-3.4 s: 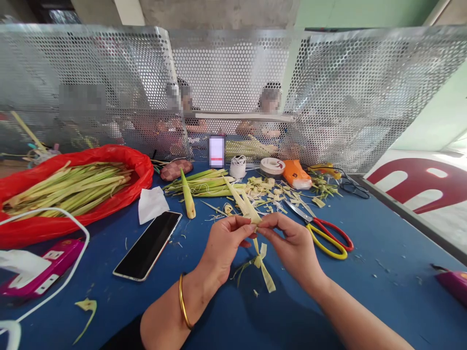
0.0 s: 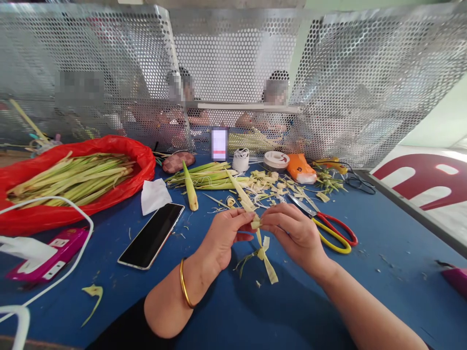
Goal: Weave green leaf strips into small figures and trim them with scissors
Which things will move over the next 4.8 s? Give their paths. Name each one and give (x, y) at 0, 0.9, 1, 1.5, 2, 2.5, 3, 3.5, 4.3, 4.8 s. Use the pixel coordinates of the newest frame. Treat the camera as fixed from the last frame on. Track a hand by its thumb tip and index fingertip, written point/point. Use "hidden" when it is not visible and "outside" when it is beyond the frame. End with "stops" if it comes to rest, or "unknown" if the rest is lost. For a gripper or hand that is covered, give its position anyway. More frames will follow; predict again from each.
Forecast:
left hand: (259, 212)/(256, 220) (261, 210)/(255, 219) (258, 206)/(254, 218) (258, 220)/(257, 223) (264, 222)/(264, 226) (262, 224)/(262, 228) (263, 227)/(260, 231) (259, 221)/(257, 224) (261, 220)/(261, 228) (265, 226)/(268, 227)
right hand: (267, 222)/(258, 228) (268, 222)/(261, 227) (269, 221)/(262, 226) (269, 225)/(258, 231) (266, 218)/(269, 224) (262, 219)/(260, 221) (262, 218)/(265, 225) (262, 223)/(259, 226) (264, 223)/(264, 228) (265, 220)/(263, 220)

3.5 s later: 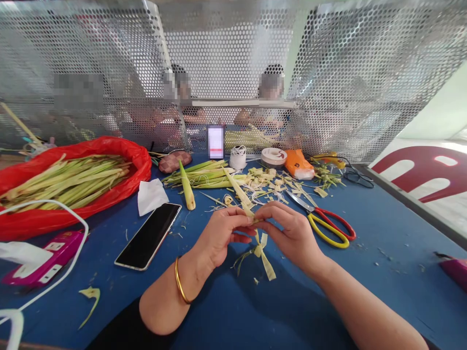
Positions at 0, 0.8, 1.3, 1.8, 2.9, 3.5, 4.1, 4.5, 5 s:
red and yellow handled scissors: (320, 219) (320, 219) (320, 219) (320, 219) (318, 218) (316, 206) (284, 240) (283, 238) (290, 226)
small folded leaf knot: (254, 221) (255, 223) (259, 217) (257, 214) (248, 208) (241, 202) stops
left hand: (255, 219)/(253, 222) (257, 217)/(258, 225) (261, 223)/(264, 224) (264, 219)/(266, 221) (251, 208)/(251, 210) (240, 200)/(242, 203) (246, 202)/(250, 202) (245, 202)/(249, 203) (245, 201)/(246, 203)
right hand: (258, 221)/(254, 224) (260, 221)/(260, 226) (261, 218)/(259, 218) (260, 215)/(260, 214) (324, 224)/(317, 215) (312, 218)/(306, 194) (274, 249)/(270, 218) (270, 244)/(266, 218) (276, 233)/(273, 213)

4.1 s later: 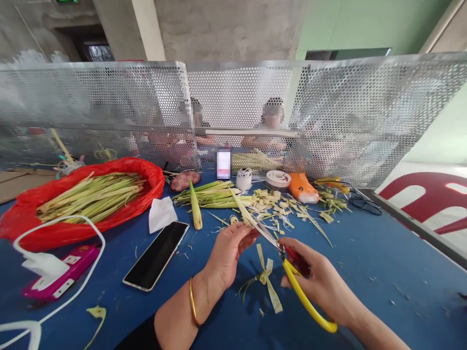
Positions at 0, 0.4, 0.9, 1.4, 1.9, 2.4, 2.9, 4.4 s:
red and yellow handled scissors: (290, 266) (290, 265) (296, 252) (299, 265) (295, 264) (295, 264) (296, 266) (334, 258)
small folded leaf knot: (250, 224) (249, 222) (250, 224) (253, 228) (250, 229) (255, 230) (254, 229) (271, 251)
left hand: (253, 225)/(257, 225) (253, 225)/(256, 226) (252, 224)/(253, 225) (260, 231)/(261, 233) (257, 229)/(250, 231) (261, 231)/(250, 225) (261, 232)/(249, 215) (272, 244)/(271, 245)
right hand: (281, 276)/(276, 242) (277, 271)/(272, 242) (283, 259)/(279, 238) (290, 281)/(280, 244) (285, 276)/(277, 246) (287, 281)/(278, 246) (286, 272)/(277, 248) (271, 247)/(272, 252)

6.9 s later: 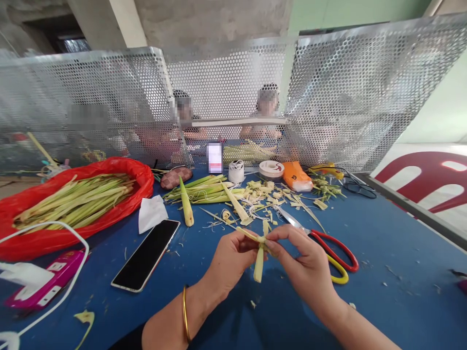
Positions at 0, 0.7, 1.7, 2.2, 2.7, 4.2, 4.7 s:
left hand: (275, 253)/(266, 243) (265, 246)/(264, 238) (271, 253)/(267, 242) (265, 240)/(270, 238) (268, 245)/(272, 244) (265, 238)/(270, 244) (264, 238)/(268, 243)
right hand: (269, 240)/(268, 244) (270, 241)/(268, 243) (272, 236)/(271, 241) (278, 233)/(277, 236) (270, 240)/(267, 245) (270, 240)/(265, 243) (265, 253)/(255, 258)

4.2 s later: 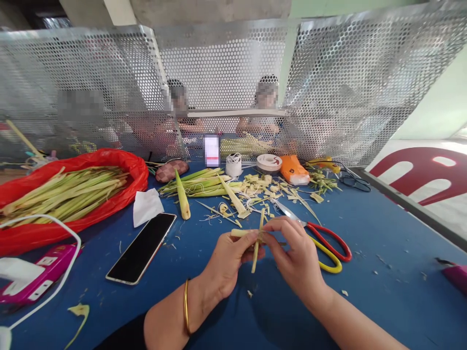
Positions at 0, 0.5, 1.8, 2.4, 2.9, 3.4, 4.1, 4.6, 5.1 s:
winged woven leaf figure: (258, 238) (254, 236) (257, 239) (261, 242) (256, 248) (252, 251) (254, 245) stops
left hand: (262, 230)/(267, 237) (261, 231)/(265, 235) (261, 233)/(255, 233) (268, 240)/(259, 238) (266, 243)/(255, 237) (261, 245)/(253, 239) (261, 240)/(262, 244) stops
right hand: (268, 233)/(262, 235) (262, 245)/(252, 250) (264, 232)/(270, 240) (265, 234)/(270, 222) (261, 233)/(259, 222) (262, 244)/(255, 243) (270, 238)/(261, 246) (266, 237)/(261, 244) (264, 241)/(260, 235)

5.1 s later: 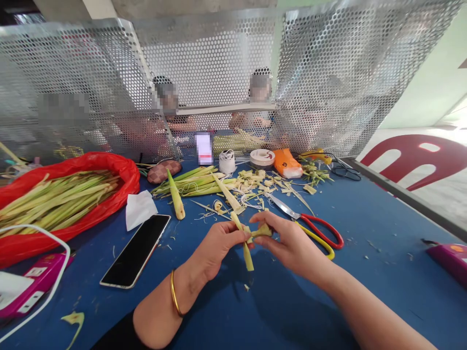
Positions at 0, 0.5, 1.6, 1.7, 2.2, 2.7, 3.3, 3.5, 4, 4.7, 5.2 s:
winged woven leaf figure: (246, 239) (247, 241) (246, 244) (246, 245) (246, 254) (249, 255) (243, 247) (242, 243) (239, 239) (239, 237) (219, 223)
left hand: (255, 234)/(255, 235) (257, 235)/(255, 236) (255, 242)/(248, 236) (256, 238)/(248, 236) (258, 249)/(253, 241) (259, 246)/(262, 253) (250, 231)/(250, 237) (247, 228)/(247, 234) (243, 225)/(244, 230) (239, 226)/(241, 230) (215, 212)/(218, 218)
right hand: (258, 236)/(253, 230) (260, 232)/(256, 242) (251, 240)/(254, 245) (251, 239)/(254, 244) (251, 238)/(256, 244) (249, 236)/(255, 242) (241, 239)/(245, 244) (245, 235)/(246, 240) (245, 205)/(241, 204) (220, 195)/(225, 205) (176, 189)/(179, 190)

